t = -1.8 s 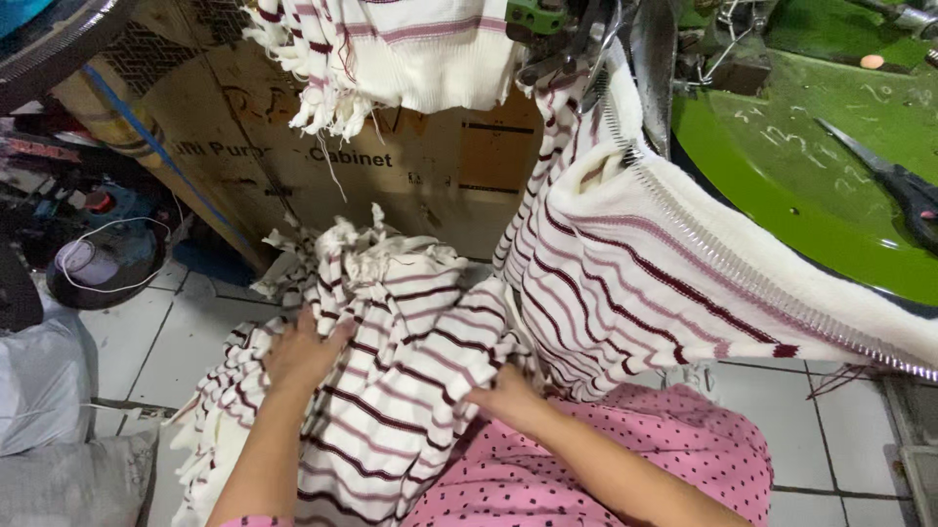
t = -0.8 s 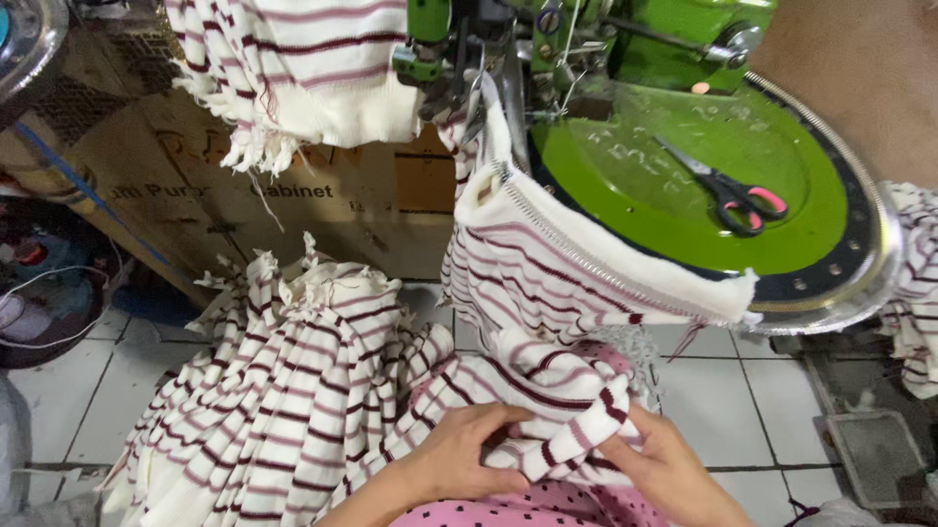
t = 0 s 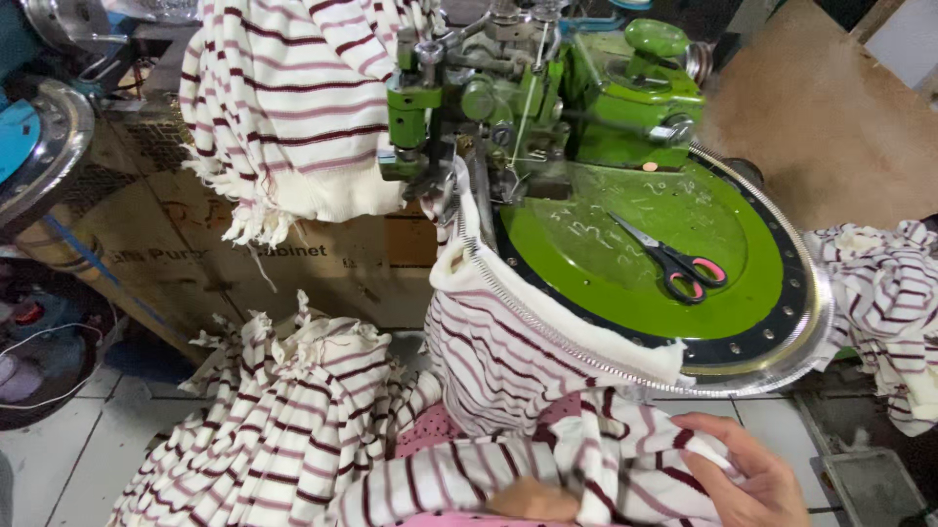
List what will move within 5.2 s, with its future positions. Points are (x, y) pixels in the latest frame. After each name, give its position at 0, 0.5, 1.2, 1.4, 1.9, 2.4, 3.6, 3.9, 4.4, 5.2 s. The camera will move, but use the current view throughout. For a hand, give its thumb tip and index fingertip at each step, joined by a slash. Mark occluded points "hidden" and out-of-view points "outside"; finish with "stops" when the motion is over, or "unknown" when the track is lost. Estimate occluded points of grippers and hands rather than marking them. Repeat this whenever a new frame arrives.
cream knit piece with maroon stripes: (586, 461) (610, 484) (594, 449) (615, 460) (568, 462) (597, 523) (608, 468) (608, 464) (613, 465) (649, 461)
left hand: outside/(579, 507) outside/(582, 504) (410, 399)/(412, 387) (480, 454)/(479, 436) (452, 398)/(453, 380) (622, 478)/(624, 476) (603, 398)/(612, 399) (596, 388)/(605, 391) (587, 372)/(592, 383) (617, 401)/(613, 367)
right hand: (694, 460)/(686, 428) (726, 501)/(730, 471) (797, 467)/(795, 444) (750, 468)/(744, 425) (700, 496)/(689, 475) (671, 485)/(657, 478) (647, 404)/(661, 400) (640, 397)/(652, 389) (629, 391)/(660, 383) (679, 410)/(729, 409)

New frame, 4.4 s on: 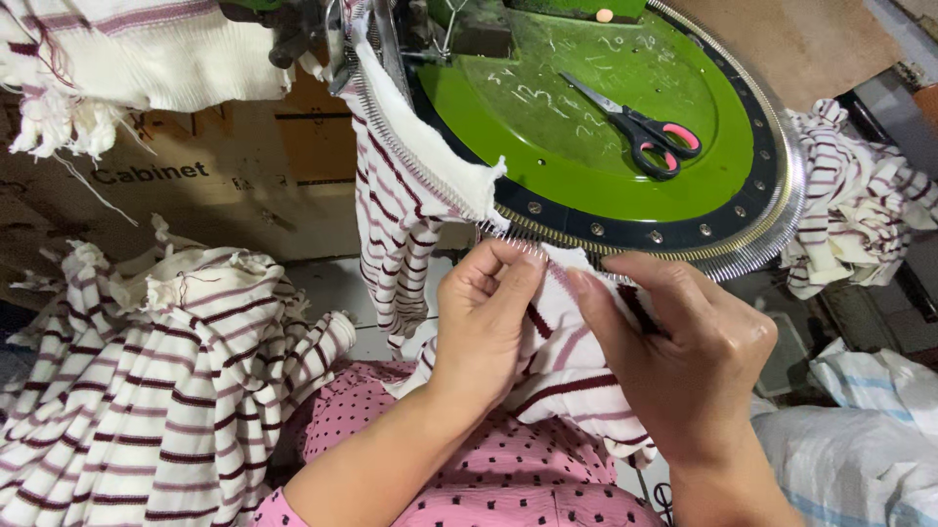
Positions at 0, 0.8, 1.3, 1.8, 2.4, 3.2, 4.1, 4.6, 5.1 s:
cream knit piece with maroon stripes: (564, 359) (623, 348) (647, 350) (666, 334) (676, 336) (674, 335) (672, 330) (683, 331) (647, 327)
left hand: (534, 263)/(540, 275) (570, 285)/(564, 246) (620, 283)/(613, 243) (646, 280)/(619, 244) (646, 267)/(615, 238) (648, 276)/(612, 238) (650, 269)/(620, 243) (681, 265)/(670, 236) (690, 181)/(688, 158)
right hand: (582, 274)/(618, 260) (636, 292)/(692, 283) (710, 329)/(718, 324) (671, 285)/(692, 274) (682, 275)/(716, 269) (678, 290)/(702, 278) (676, 282)/(713, 270) (696, 272)/(728, 256) (639, 310)/(685, 276)

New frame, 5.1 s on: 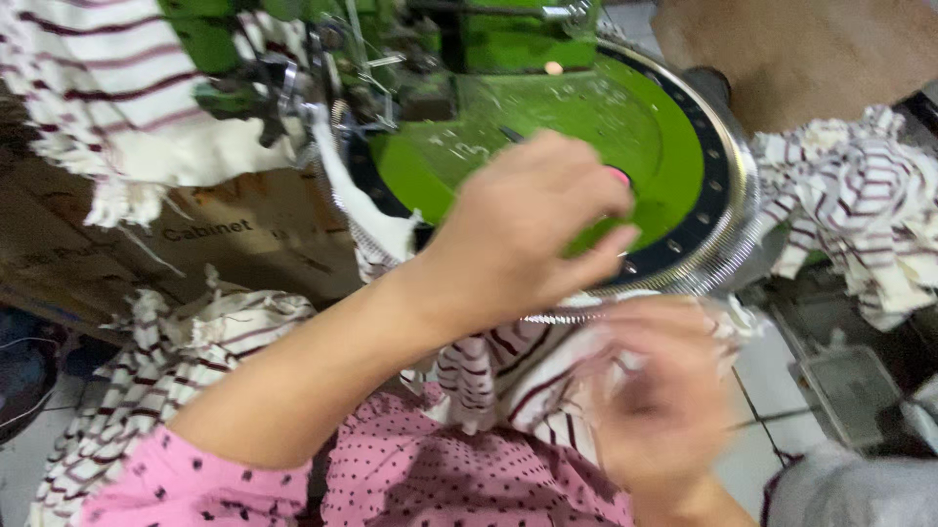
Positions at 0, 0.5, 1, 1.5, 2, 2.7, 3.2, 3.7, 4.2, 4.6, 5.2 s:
cream knit piece with maroon stripes: (535, 373) (526, 343) (526, 343) (526, 343) (526, 343) (526, 343) (526, 343) (558, 375) (534, 366) (521, 364) (568, 363)
cream knit piece with maroon stripes: (374, 234) (374, 234) (374, 234) (369, 231) (364, 226) (357, 213) (336, 168) stops
left hand: (595, 225)/(584, 204) outside (269, 170)/(284, 154) (320, 112)/(329, 116) (250, 87)/(260, 96) (288, 125)/(301, 136) (382, 250)/(383, 228) (560, 315)/(586, 288) (552, 305)/(578, 287) (555, 315)/(581, 295) (580, 319)/(603, 287)
right hand: (568, 352)/(598, 319) (70, 131)/(163, 1) (207, 379)/(208, 261) (340, 435)/(332, 368) (360, 438)/(355, 377) (373, 413)/(367, 364) (638, 350)/(671, 353) (685, 377)/(687, 372) (605, 327)/(624, 307) (608, 330)/(627, 317) (702, 357)/(710, 339)

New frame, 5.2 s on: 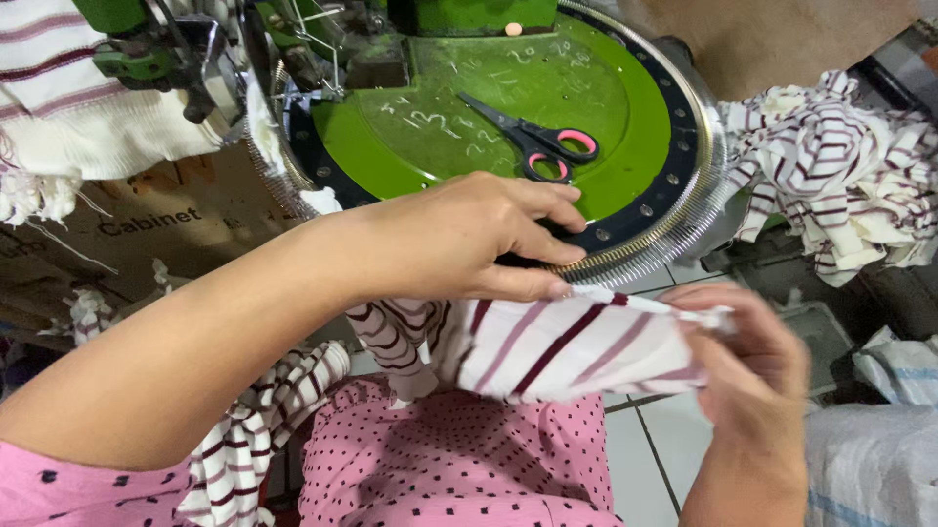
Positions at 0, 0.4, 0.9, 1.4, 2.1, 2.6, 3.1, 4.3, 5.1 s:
cream knit piece with maroon stripes: (535, 344) (522, 338) (530, 326) (551, 320) (576, 309) (598, 304) (608, 300) (590, 304) (632, 305)
left hand: (547, 298)/(570, 264) (560, 300)/(581, 264) (563, 285)/(600, 248) (590, 277)/(626, 234) (629, 267)/(656, 193) (629, 251)/(675, 196) (638, 265)/(676, 196) (631, 250)/(676, 188) (641, 242)/(700, 177)
right hand: (673, 332)/(680, 312) (619, 310)/(628, 300) (611, 288)/(631, 272) (630, 275)/(654, 257) (652, 263)/(678, 247) (655, 264)/(676, 239) (656, 275)/(678, 242) (660, 256)/(677, 232) (744, 296)/(724, 270)

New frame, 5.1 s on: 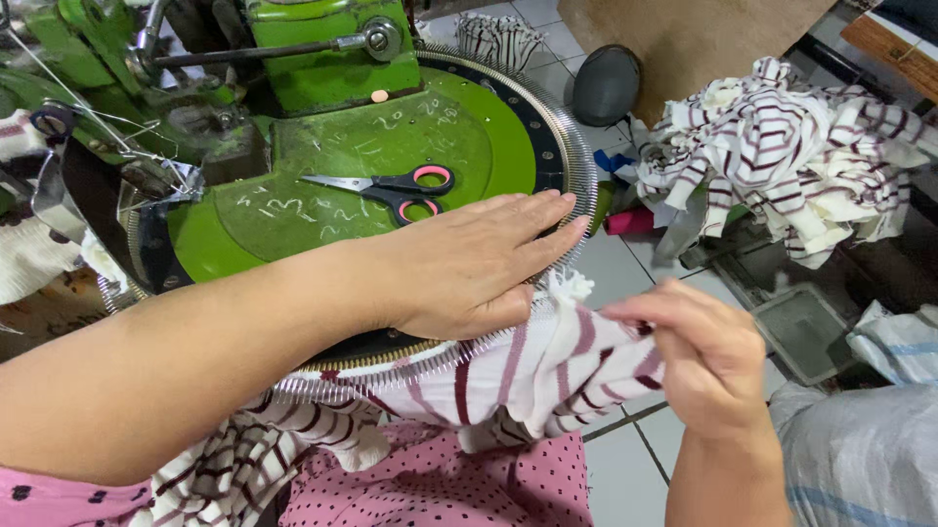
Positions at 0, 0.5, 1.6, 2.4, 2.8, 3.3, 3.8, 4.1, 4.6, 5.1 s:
cream knit piece with maroon stripes: (498, 381) (491, 378) (499, 369) (501, 367) (503, 367) (504, 365) (516, 356) (540, 344) (535, 348) (534, 338)
left hand: (523, 298)/(573, 220) (523, 302)/(573, 223) (532, 299)/(580, 221) (552, 298)/(590, 212) (550, 297)/(592, 211) (547, 292)/(590, 209) (553, 278)/(589, 206) (546, 280)/(583, 207) (551, 283)/(585, 207) (557, 268)/(582, 201)
right hand: (652, 331)/(623, 309) (569, 312)/(574, 318) (572, 301)/(581, 278) (587, 310)/(593, 279) (589, 286)/(595, 272) (590, 285)/(600, 270) (606, 265)/(614, 259) (643, 265)/(638, 262) (593, 266)/(593, 244) (591, 251)/(596, 224)

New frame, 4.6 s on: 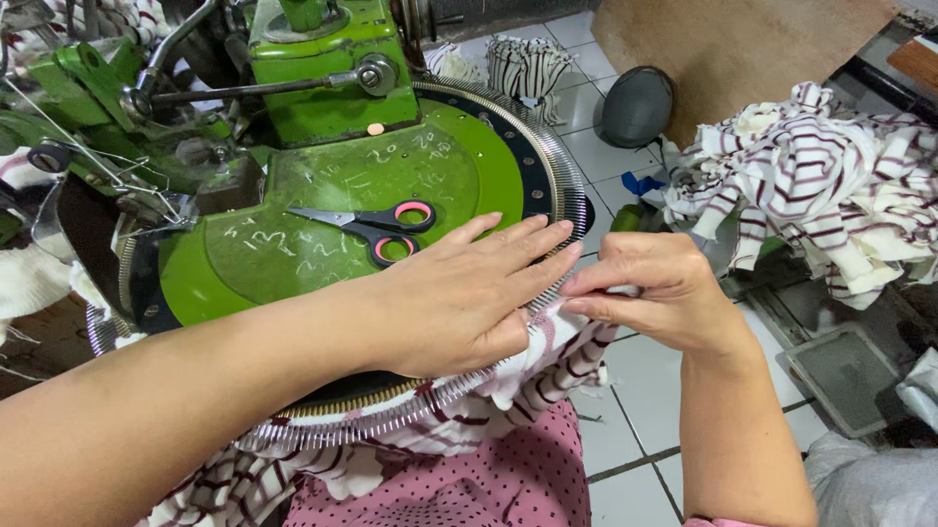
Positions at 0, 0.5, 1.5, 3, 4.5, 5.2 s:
cream knit piece with maroon stripes: (506, 392) (504, 388) (511, 372) (514, 368) (445, 399) (445, 399)
left hand: (524, 327)/(565, 250) (531, 313)/(563, 242) (546, 294)/(575, 222) (547, 286)/(567, 204) (562, 205)/(592, 114) (45, 159)/(27, 138)
right hand: (574, 309)/(573, 287) (574, 293)/(578, 267) (596, 269)/(592, 252) (596, 264)/(590, 255) (649, 288)/(704, 276) (96, 503)/(73, 479)

